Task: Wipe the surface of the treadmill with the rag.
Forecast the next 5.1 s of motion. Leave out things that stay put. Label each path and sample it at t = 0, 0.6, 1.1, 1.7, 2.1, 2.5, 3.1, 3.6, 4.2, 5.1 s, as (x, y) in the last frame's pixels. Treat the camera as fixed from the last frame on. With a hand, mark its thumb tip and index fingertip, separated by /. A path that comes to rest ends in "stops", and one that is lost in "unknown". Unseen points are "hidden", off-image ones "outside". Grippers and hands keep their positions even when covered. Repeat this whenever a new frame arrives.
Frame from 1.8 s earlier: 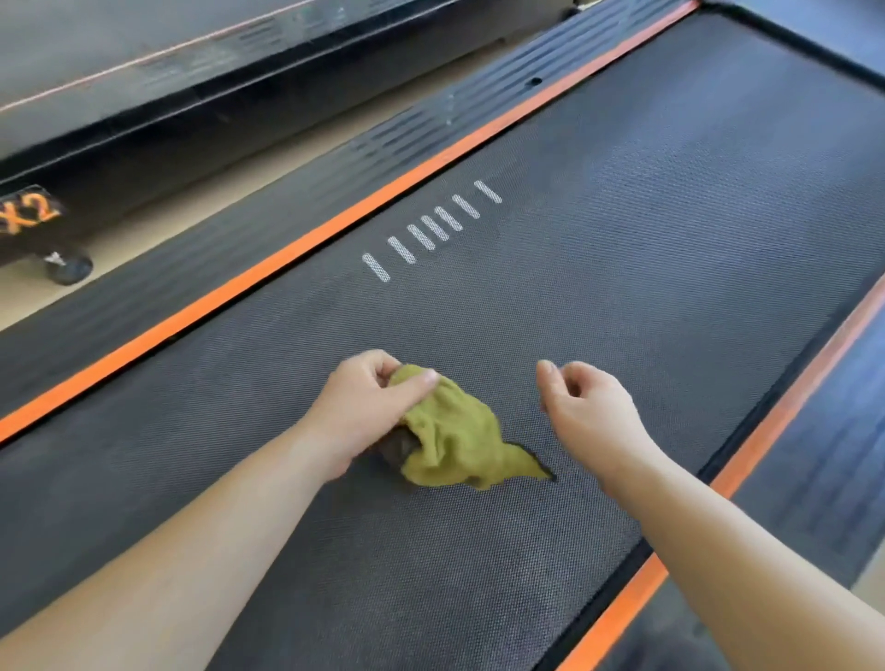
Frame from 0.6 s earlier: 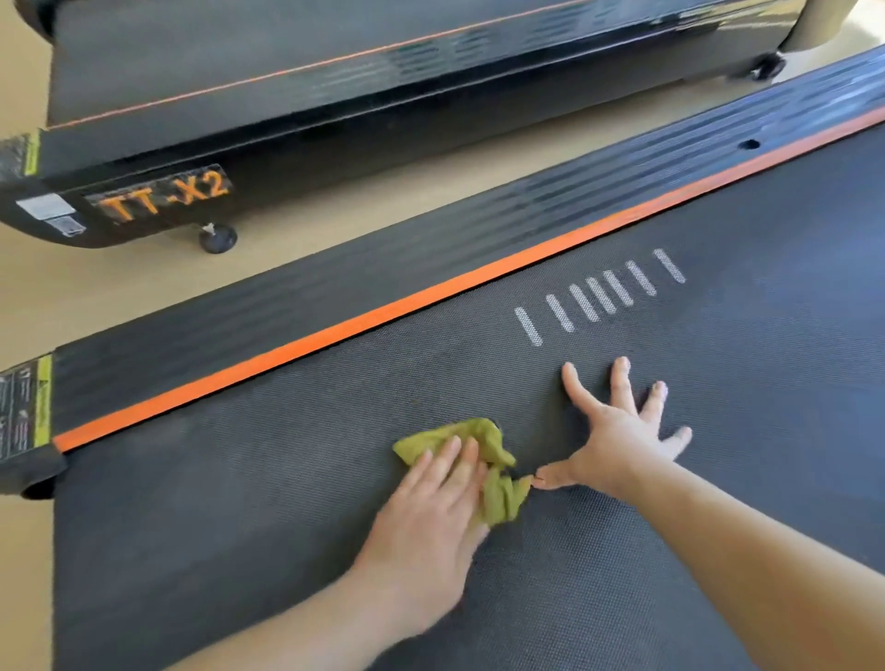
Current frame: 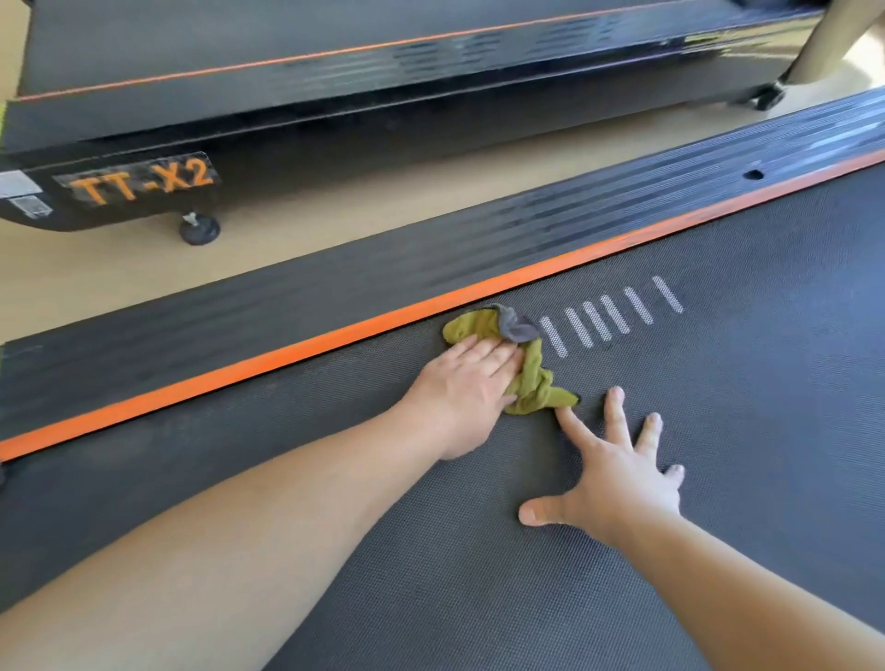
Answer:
olive green rag: (509, 356) (438, 344) (305, 414) (596, 549) (612, 608) (527, 609) (451, 661) outside outside outside
left hand: (512, 387)/(516, 339) (456, 390)/(447, 341) (285, 442)/(286, 419) (618, 645)/(630, 580) outside/(634, 617) (542, 659)/(553, 577) outside/(451, 669) outside outside outside
right hand: (512, 516)/(558, 395) (450, 525)/(498, 372) (453, 529)/(496, 372) (726, 670)/(816, 625) outside outside outside outside outside outside

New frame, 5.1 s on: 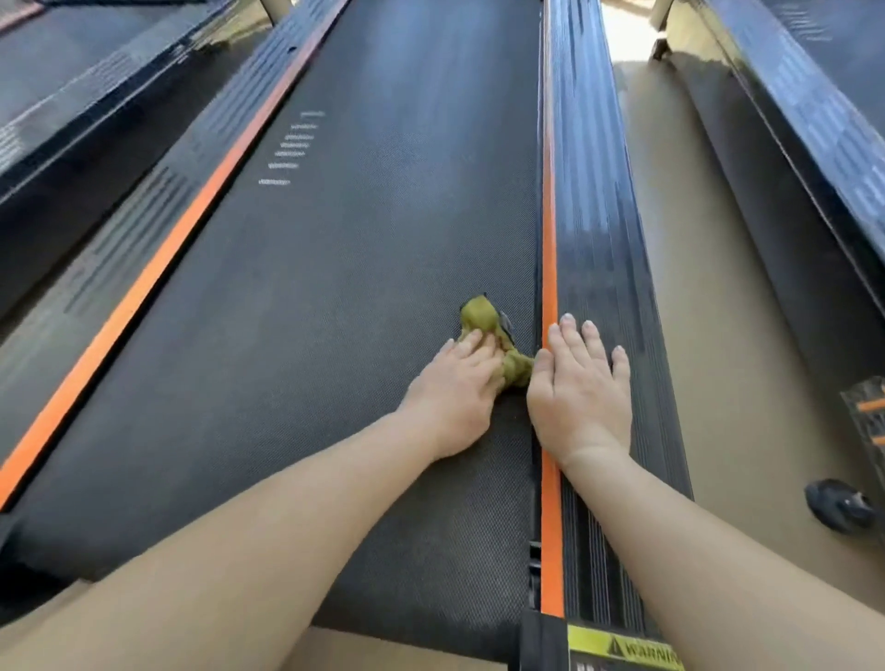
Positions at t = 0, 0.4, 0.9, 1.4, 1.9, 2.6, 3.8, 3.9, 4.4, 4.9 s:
olive green rag: (488, 340) (402, 407) (457, 495) (462, 507) (409, 439) (433, 519) (393, 508) (394, 501) (123, 419) (107, 443)
left hand: (496, 374)/(503, 344) (389, 429)/(396, 390) (440, 438)/(434, 419) (482, 421)/(457, 424) (438, 475)/(459, 418) (471, 582)/(488, 525) (432, 569)/(439, 511) (411, 555)/(435, 501) (130, 458)/(156, 417) (147, 459)/(164, 424)
right hand: (548, 351)/(557, 318) (541, 376)/(555, 343) (536, 431)/(544, 390) (533, 428)/(543, 384) (529, 431)/(542, 385) (540, 430)/(544, 388) (526, 429)/(540, 386) (531, 431)/(542, 388) (290, 447)/(326, 394) (236, 476)/(293, 355)

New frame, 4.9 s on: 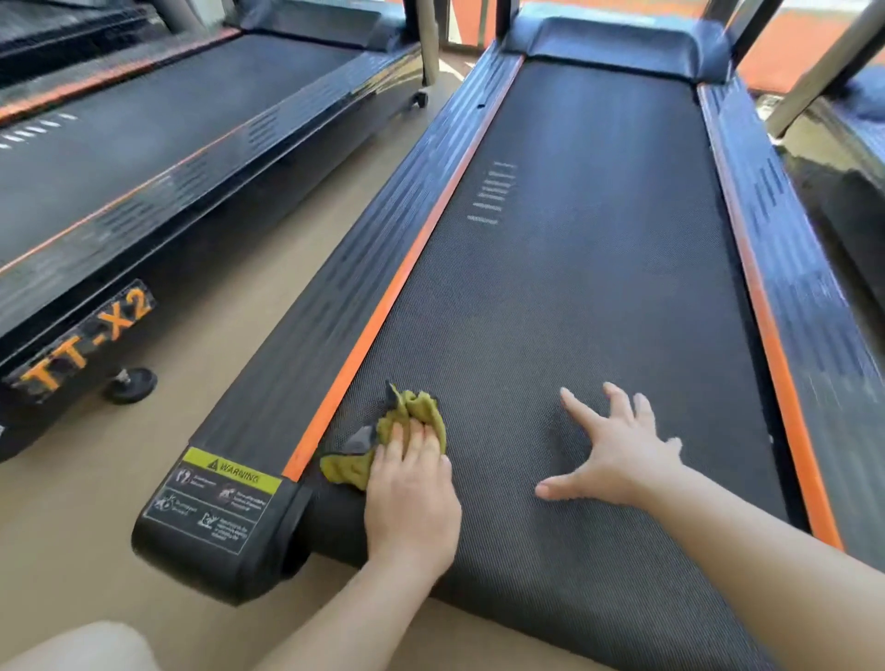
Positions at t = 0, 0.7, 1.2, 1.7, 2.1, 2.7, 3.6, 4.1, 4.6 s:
olive green rag: (394, 434) (446, 324) (515, 351) (516, 381) (474, 270) (477, 259) (491, 251) (506, 322) (437, 381)
left hand: (441, 457)/(430, 426) (473, 326)/(467, 312) (518, 380)/(530, 357) (499, 402)/(505, 374) (462, 275)/(468, 261) (464, 268)/(481, 252) (492, 246)/(496, 229) (495, 359)/(520, 349) (434, 430)/(471, 408)
right hand: (530, 489)/(561, 385) (521, 461)/(534, 343) (520, 460)/(537, 340) (543, 374)/(561, 326) (541, 337)/(559, 310) (544, 319)/(560, 295) (546, 319)/(561, 296) (543, 326)/(560, 302) (541, 336)/(558, 312)

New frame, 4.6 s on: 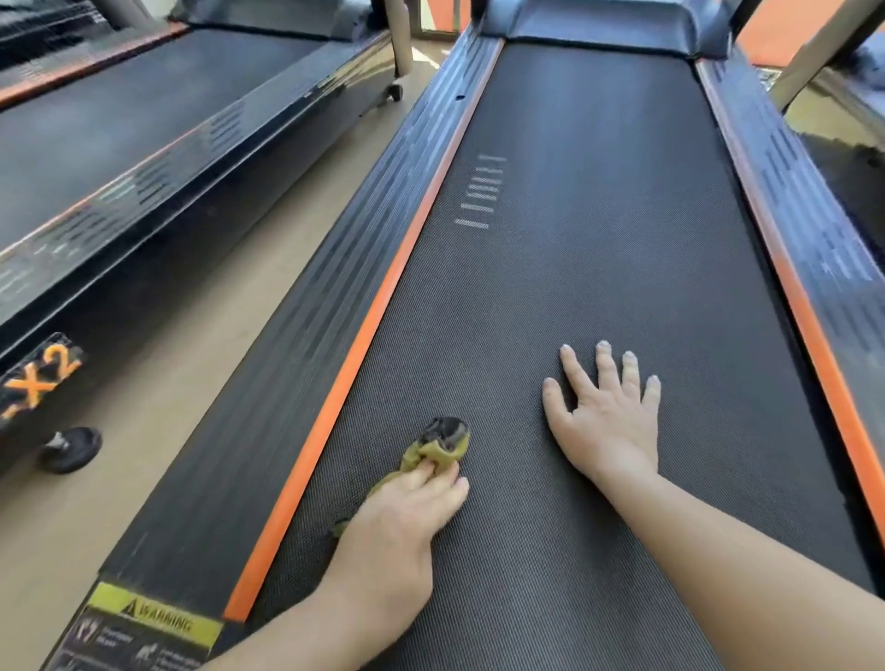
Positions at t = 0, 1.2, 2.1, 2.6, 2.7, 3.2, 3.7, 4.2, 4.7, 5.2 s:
olive green rag: (426, 457) (638, 615) (613, 391) (613, 323) (575, 304) (685, 388) (679, 400) (609, 366) (542, 556) (514, 602)
left hand: (425, 530)/(471, 488) (644, 636)/(631, 625) (616, 391)/(604, 385) (602, 339)/(599, 326) (584, 318)/(574, 308) (696, 427)/(704, 384) (638, 404)/(666, 405) (590, 393)/(609, 390) (525, 630)/(548, 586) (489, 670)/(523, 624)
right hand: (552, 382)/(569, 346) (746, 646)/(754, 528) (708, 507)/(708, 467) (708, 504)/(707, 465) (706, 504)/(705, 465) (707, 503)/(705, 464) (705, 506)/(705, 465) (718, 502)/(717, 466) (719, 501)/(717, 466) (729, 511)/(712, 492)

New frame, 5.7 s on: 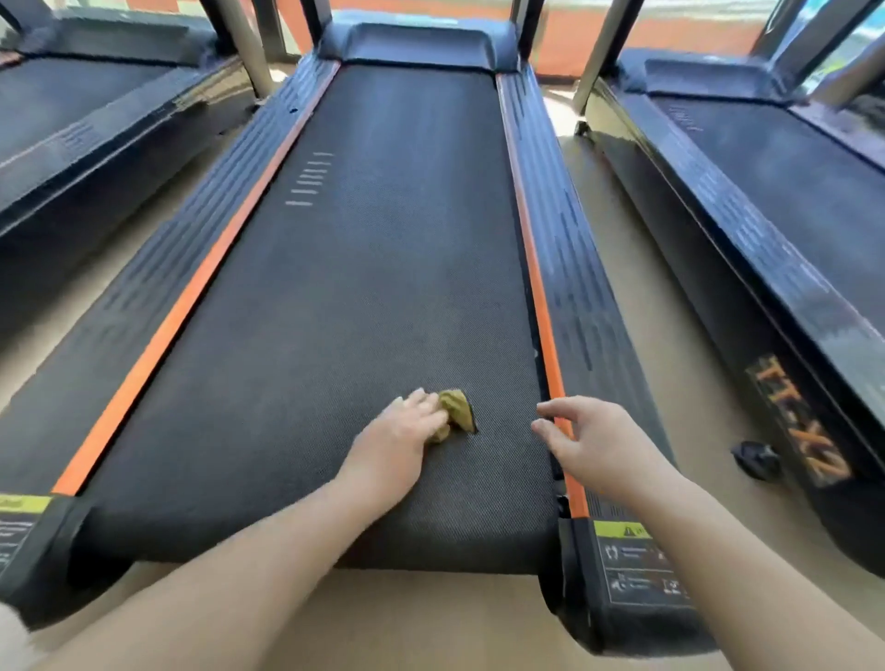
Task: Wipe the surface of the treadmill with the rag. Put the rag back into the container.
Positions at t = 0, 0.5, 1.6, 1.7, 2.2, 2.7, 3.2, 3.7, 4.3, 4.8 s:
olive green rag: (449, 414) (501, 511) hidden hidden hidden hidden hidden hidden hidden hidden
left hand: (413, 424)/(442, 402) (460, 516)/(492, 494) unknown
right hand: (534, 424)/(534, 408) (550, 431)/(557, 453) unknown

